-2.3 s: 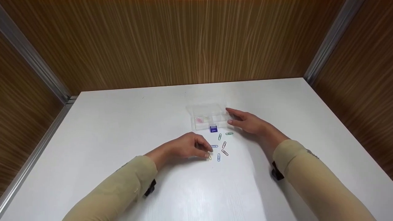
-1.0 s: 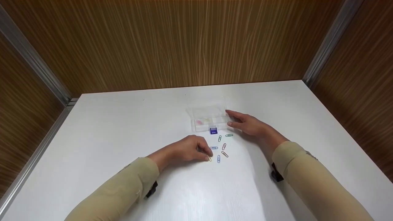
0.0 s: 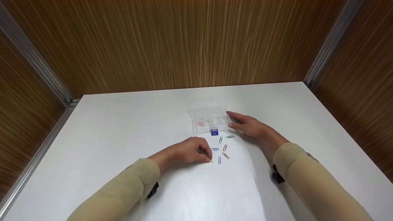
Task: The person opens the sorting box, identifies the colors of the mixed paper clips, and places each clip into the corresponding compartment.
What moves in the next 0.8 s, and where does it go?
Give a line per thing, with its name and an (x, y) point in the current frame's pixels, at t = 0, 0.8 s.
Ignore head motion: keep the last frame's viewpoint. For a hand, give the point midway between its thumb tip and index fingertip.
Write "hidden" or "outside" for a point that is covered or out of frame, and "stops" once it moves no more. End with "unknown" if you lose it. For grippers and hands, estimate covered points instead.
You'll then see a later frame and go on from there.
yellow paper clip: (211, 160) (211, 150)
left hand: (213, 159) (214, 147)

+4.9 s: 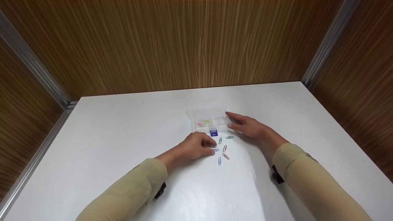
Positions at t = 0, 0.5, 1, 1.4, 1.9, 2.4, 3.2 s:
blue paper clip: (215, 150) (215, 150) (215, 150) (215, 152) (215, 153) (215, 153) (214, 136)
left hand: (218, 148) (219, 148) (218, 150) (218, 150) (218, 151) (218, 151) (217, 135)

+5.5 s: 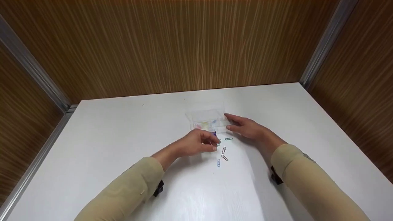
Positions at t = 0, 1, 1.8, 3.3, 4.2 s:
left hand: (221, 144) (224, 158) (224, 161) (221, 164) (220, 164)

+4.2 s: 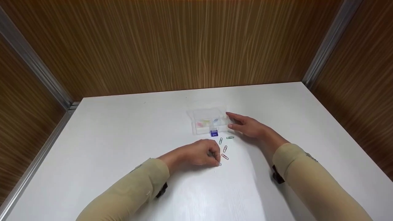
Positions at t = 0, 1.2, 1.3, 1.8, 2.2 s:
blue paper clip: (220, 163) (217, 151) (216, 144) (215, 118) (216, 118)
left hand: (221, 163) (220, 149) (220, 142) (218, 115) (217, 113)

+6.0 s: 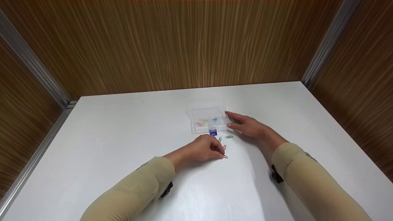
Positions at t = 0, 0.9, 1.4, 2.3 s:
red paper clip: (225, 157) (223, 150) (208, 123) (201, 125)
left hand: (226, 155) (225, 148) (209, 122) (204, 123)

